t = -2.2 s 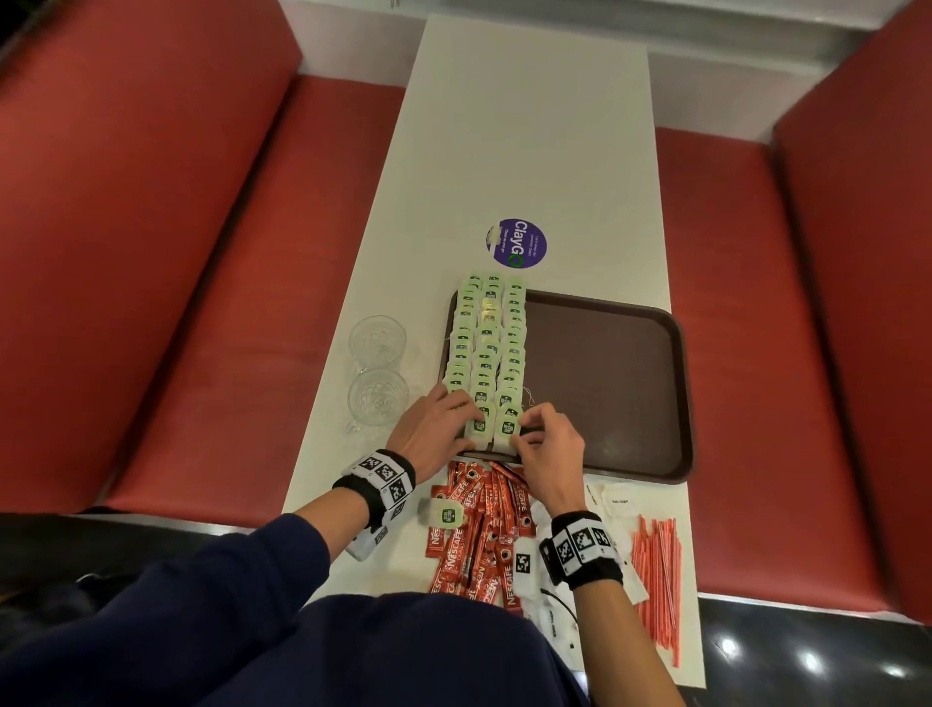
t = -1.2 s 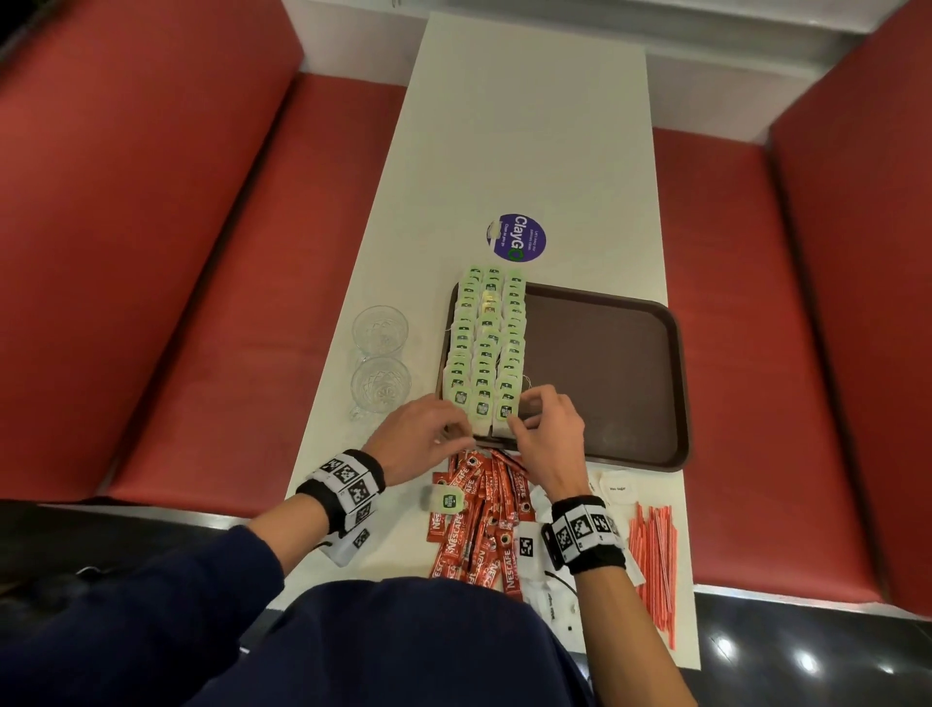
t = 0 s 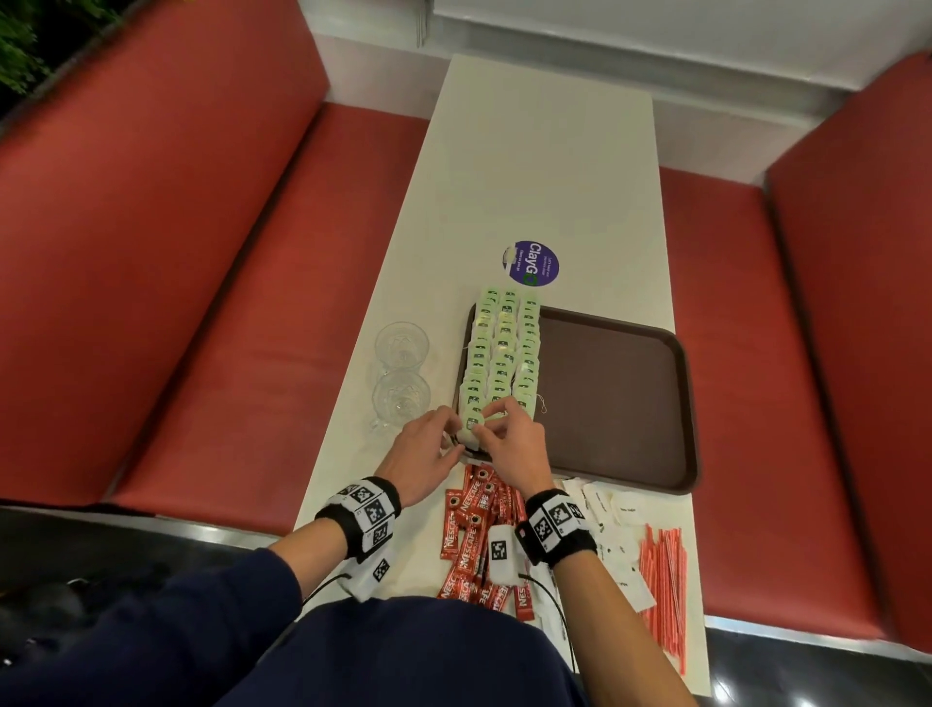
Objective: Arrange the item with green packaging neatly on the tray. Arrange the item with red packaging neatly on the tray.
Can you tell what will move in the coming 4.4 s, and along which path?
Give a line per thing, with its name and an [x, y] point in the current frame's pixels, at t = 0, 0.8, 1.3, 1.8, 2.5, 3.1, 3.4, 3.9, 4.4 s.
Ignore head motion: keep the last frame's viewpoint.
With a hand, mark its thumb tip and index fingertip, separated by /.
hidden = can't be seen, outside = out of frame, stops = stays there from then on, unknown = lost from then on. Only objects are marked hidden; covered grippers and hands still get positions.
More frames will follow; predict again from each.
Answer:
green packet: [467, 437] [477, 425] stops
bunch of red coffee sachets: [479, 500] [479, 500] [479, 500] [479, 500] [479, 500] [469, 491] [468, 487] [477, 475] [531, 396]
left hand: [459, 448]/[459, 433] [458, 458]/[466, 441] [463, 456]/[467, 442] [465, 453]/[470, 440] [464, 508]/[442, 494] [469, 505]/[431, 480] [460, 487]/[445, 473] [458, 478]/[446, 470] [534, 372]/[540, 367]
right hand: [477, 426]/[484, 417] [482, 422]/[483, 414] [512, 408]/[514, 397] [526, 409]/[529, 397] [495, 493]/[546, 479] [469, 502]/[514, 467] [497, 497]/[498, 473] [504, 483]/[511, 478] [545, 399]/[545, 389]

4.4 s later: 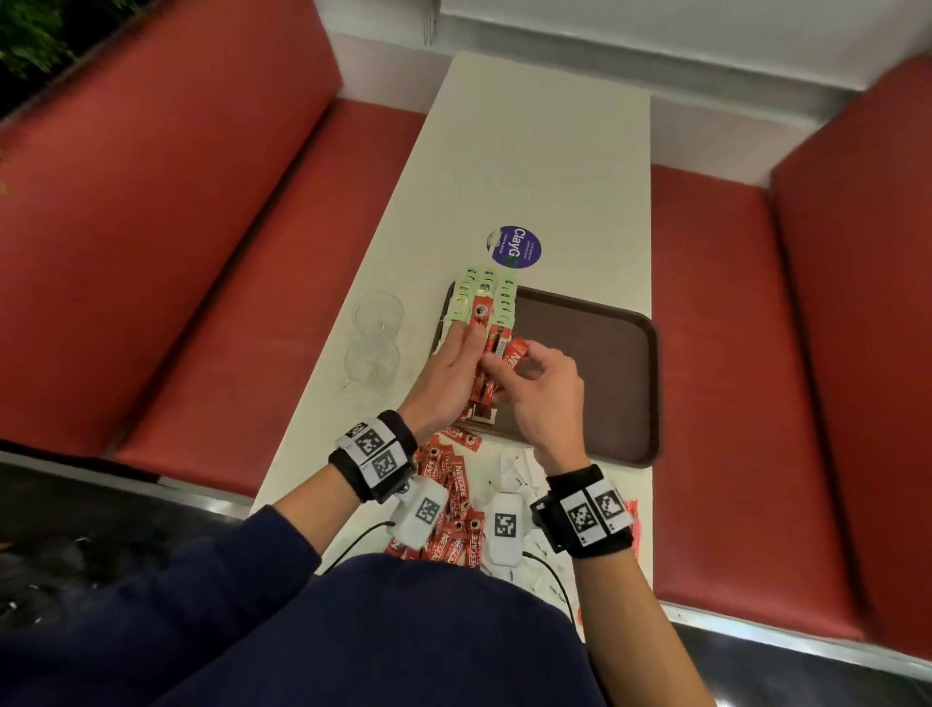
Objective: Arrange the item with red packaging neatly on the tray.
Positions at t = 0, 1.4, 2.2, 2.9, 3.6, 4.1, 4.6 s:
bunch of red coffee sachets: [488, 357] [498, 332] [469, 335] [463, 339] [456, 334] [475, 339] [466, 322]
red Nescafe sachet: hidden [553, 341] [551, 352] [557, 330] [540, 296] [547, 271] [547, 271]
left hand: [480, 325]/[493, 326] [528, 344]/[519, 350] [505, 339]/[489, 358] [498, 341]/[487, 353] [484, 338]/[475, 352] [496, 333]/[490, 354] [493, 315]/[501, 345]
right hand: [490, 351]/[493, 344] [590, 331]/[583, 336] [573, 356]/[579, 349] [534, 354]/[545, 338] [524, 319]/[533, 303] [498, 311]/[495, 313] [545, 330]/[538, 328]

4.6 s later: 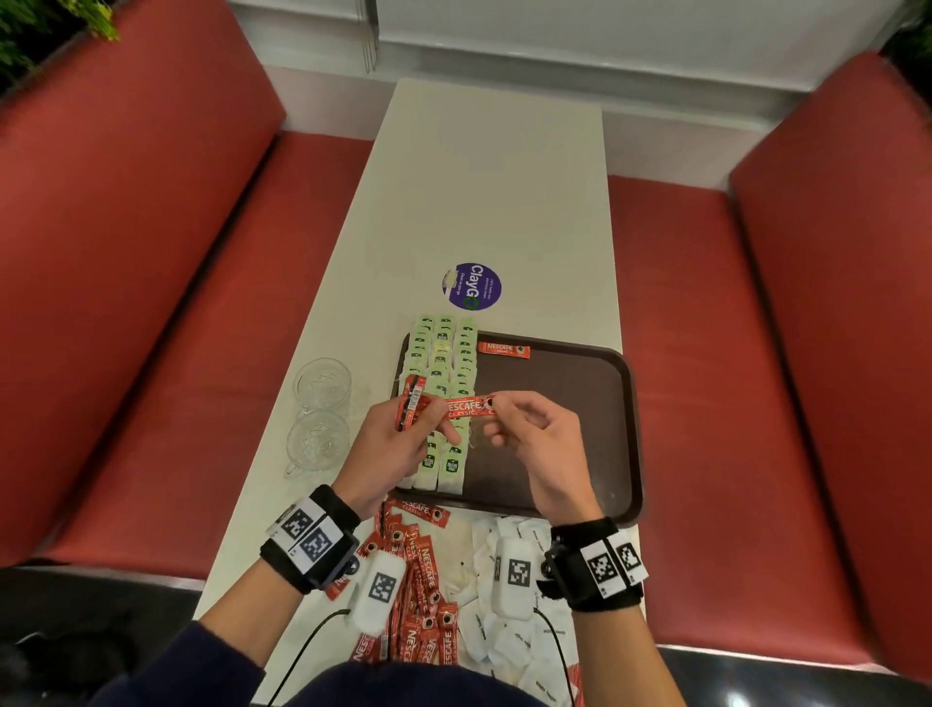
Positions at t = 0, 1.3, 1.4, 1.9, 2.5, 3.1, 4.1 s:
bunch of red coffee sachets: [412, 402] [404, 411] [402, 413] [408, 417] [431, 430] [414, 418] [424, 410]
red Nescafe sachet: [469, 407] [496, 355] stops
left hand: [439, 396]/[453, 427] [438, 408]/[423, 421] [436, 410]/[421, 422] [440, 416]/[428, 428] [464, 426]/[468, 435] [443, 413]/[455, 418] [468, 417]/[457, 416]
right hand: [501, 403]/[493, 400] [506, 356]/[509, 346] [504, 357]/[508, 347] [497, 351]/[503, 344] [438, 405]/[438, 410] [506, 442]/[498, 428] [462, 413]/[473, 386]

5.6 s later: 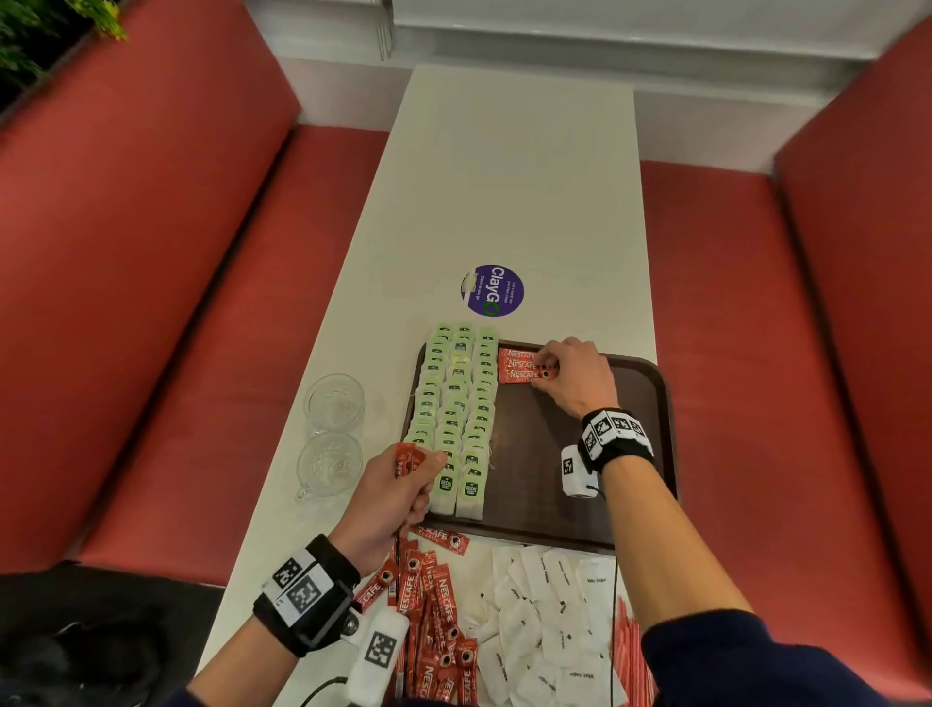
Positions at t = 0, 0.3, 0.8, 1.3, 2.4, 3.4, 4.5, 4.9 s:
bunch of red coffee sachets: [409, 462] [406, 465] [413, 490] [445, 497] [418, 457] [428, 428] [405, 452] [408, 452]
red Nescafe sachet: hidden hidden hidden hidden [496, 465] [487, 437] [521, 382] [521, 380]
left hand: [443, 454]/[437, 465] [442, 458]/[435, 469] [430, 471]/[439, 457] [456, 477]/[466, 468] [454, 469]/[455, 457] [459, 433]/[467, 440] [436, 453]/[433, 460] [438, 459]/[434, 464]
right hand: [533, 381]/[540, 364] [520, 377]/[528, 365] [523, 360]/[530, 356] [465, 470]/[467, 468] [525, 474]/[539, 457] [486, 467]/[499, 442] [535, 389]/[536, 375] [527, 384]/[536, 374]

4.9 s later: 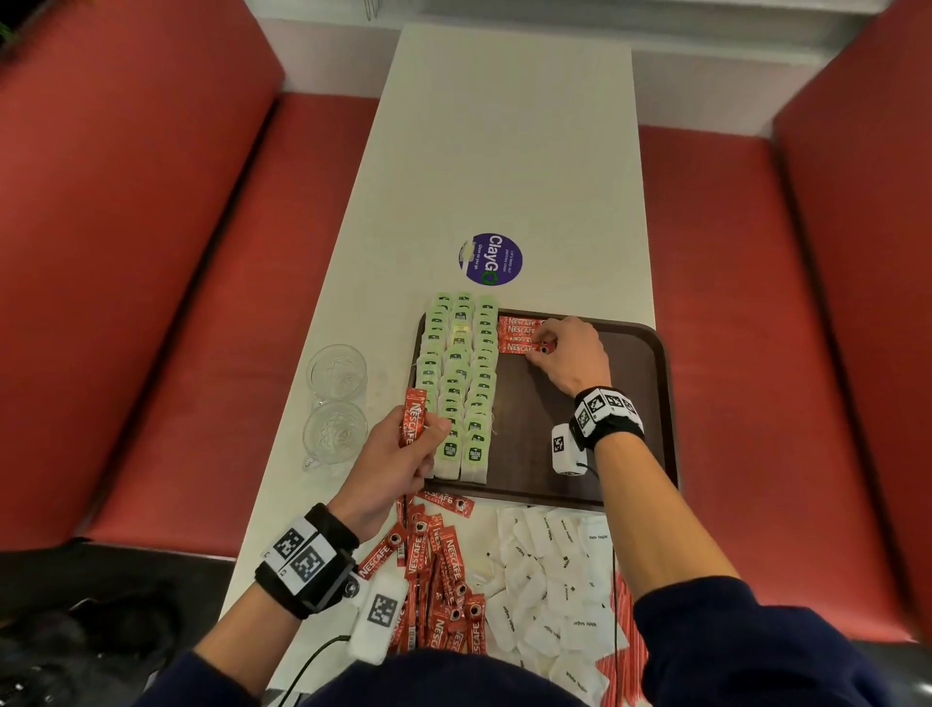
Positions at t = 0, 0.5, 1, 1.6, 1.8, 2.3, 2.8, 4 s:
bunch of red coffee sachets: [414, 417] [449, 426] [452, 444] [428, 416] [428, 411] hidden hidden hidden
red Nescafe sachet: hidden hidden [480, 438] [472, 419] [481, 420] [507, 381] [525, 363] [517, 352]
red Nescafe sachet: hidden hidden hidden hidden hidden [416, 410] [398, 433] [420, 448]
left hand: [444, 422]/[439, 428] [449, 423]/[468, 431] [489, 453]/[489, 443] [463, 411]/[468, 418] [457, 400]/[464, 412] [450, 395]/[458, 398] [437, 426]/[437, 422] [424, 418]/[455, 423]
right hand: [528, 351]/[537, 341] [470, 365]/[471, 368] [470, 415]/[497, 397] [483, 438]/[491, 424] [484, 436]/[494, 411] [512, 393]/[518, 377] [530, 364]/[537, 352] [509, 344]/[520, 340]

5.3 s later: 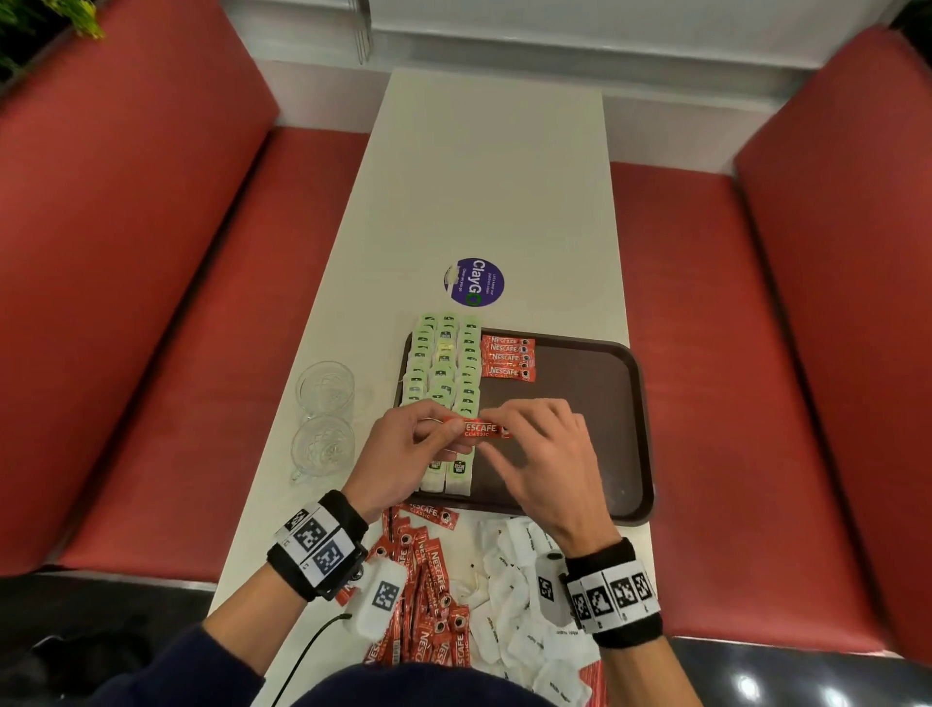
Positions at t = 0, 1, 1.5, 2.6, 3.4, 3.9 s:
red Nescafe sachet: [478, 429] [502, 376] hidden [505, 390] stops
bunch of red coffee sachets: [415, 548] [415, 548] [415, 548] [415, 548] [407, 527] [408, 512]
left hand: [459, 422]/[463, 425] [402, 470]/[405, 465] [382, 480]/[387, 478] [361, 547]/[354, 539] [398, 536]/[387, 520] [392, 498]/[415, 490]
right hand: [483, 448]/[488, 420] [510, 380]/[514, 366] [477, 394]/[480, 394] [444, 537]/[439, 529] [409, 545]/[419, 531] [389, 510]/[401, 487]

